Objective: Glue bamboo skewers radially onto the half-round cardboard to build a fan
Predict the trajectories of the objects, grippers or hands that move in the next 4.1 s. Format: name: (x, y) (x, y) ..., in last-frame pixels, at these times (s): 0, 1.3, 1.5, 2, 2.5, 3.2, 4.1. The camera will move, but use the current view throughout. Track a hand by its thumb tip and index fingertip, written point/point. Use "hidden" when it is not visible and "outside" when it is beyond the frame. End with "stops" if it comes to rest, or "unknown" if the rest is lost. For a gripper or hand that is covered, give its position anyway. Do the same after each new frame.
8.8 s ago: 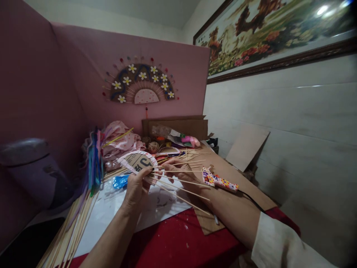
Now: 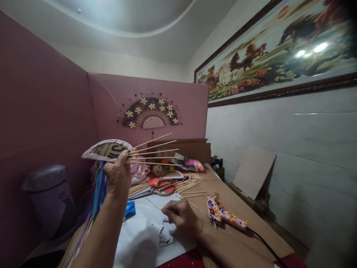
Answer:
half-round cardboard fan with skewer ribs: (109, 150) (117, 152) (120, 151) (122, 151) (123, 150) (126, 151) (130, 153)
left hand: (130, 150)/(122, 150) (133, 152)/(124, 149) (134, 153)/(127, 150) (137, 153)/(130, 150) (138, 153)/(131, 150) (140, 154)/(133, 149) (143, 156)/(139, 152)

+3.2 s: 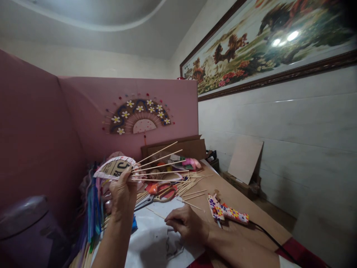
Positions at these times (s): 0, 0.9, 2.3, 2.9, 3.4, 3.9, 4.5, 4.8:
half-round cardboard fan with skewer ribs: (117, 167) (122, 169) (133, 172) (164, 186) (161, 196) (161, 197) stops
left hand: (133, 168)/(125, 163) (137, 169)/(132, 165) (139, 172)/(141, 169) (172, 186)/(181, 189) (168, 193)/(173, 193) (168, 195)/(173, 194) (169, 194)/(177, 196) (169, 194)/(177, 198)
right hand: (168, 224)/(164, 226) (168, 225)/(165, 228) (169, 225)/(166, 228) (181, 192)/(181, 196) (178, 197)/(179, 201) stops

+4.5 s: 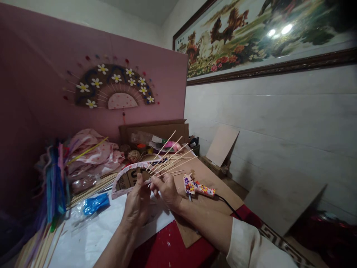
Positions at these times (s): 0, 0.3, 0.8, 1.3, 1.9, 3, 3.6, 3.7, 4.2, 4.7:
half-round cardboard fan with skewer ribs: (133, 178) (131, 179) (151, 159) (151, 160) (150, 161) (151, 160) (152, 158) (152, 158) (152, 158) (155, 155)
left hand: (142, 174)/(151, 176) (142, 174)/(151, 178) (150, 181)/(153, 179) (149, 179)/(147, 188) (152, 181)/(154, 182) (141, 181)/(139, 186) (139, 199)/(142, 201) (138, 199)/(142, 201) (135, 198)/(140, 200) (154, 185)/(156, 190)
right hand: (152, 176)/(153, 181) (150, 176)/(151, 181) (164, 165)/(164, 171) (164, 165)/(164, 172) (164, 165)/(163, 172) (164, 166)/(166, 169) (168, 163)/(168, 167) (168, 163)/(168, 167) (167, 163)/(167, 167) (169, 161)/(169, 166)

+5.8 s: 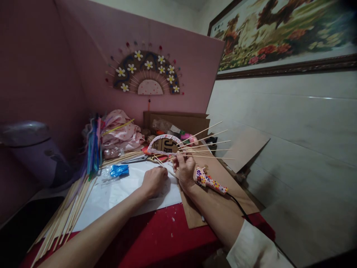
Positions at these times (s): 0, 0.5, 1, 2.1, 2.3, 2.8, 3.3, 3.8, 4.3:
half-round cardboard fan with skewer ribs: (166, 145) (165, 146) (164, 148) (162, 149) (161, 151) (160, 152) (160, 152) (157, 153) (147, 158)
left hand: (165, 176)/(166, 178) (176, 237)/(171, 245) outside/(177, 229) outside outside/(160, 237) outside/(159, 242) outside/(189, 266) (168, 220)/(169, 237) (155, 159)/(160, 162)
right hand: (178, 153)/(178, 157) (178, 153)/(178, 157) (176, 155)/(177, 160) (174, 157)/(176, 160) (174, 158)/(176, 162) (173, 159)/(174, 162) (172, 159)/(174, 162) (171, 159)/(174, 162) (166, 161)/(165, 166)

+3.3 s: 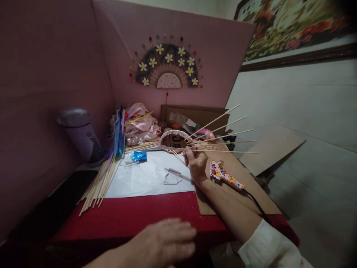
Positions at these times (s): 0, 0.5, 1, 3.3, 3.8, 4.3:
half-round cardboard fan with skewer ribs: (176, 140) (174, 141) (164, 144) (108, 127) (146, 140) (152, 145)
left hand: (177, 266)/(199, 239) (182, 198)/(182, 212) (172, 146)/(176, 149) (114, 128)/(113, 123) (148, 139)/(149, 138) (153, 145)/(155, 143)
right hand: (187, 148)/(189, 150) (187, 147)/(189, 151) (181, 148)/(180, 153) (138, 184)/(142, 180) unknown

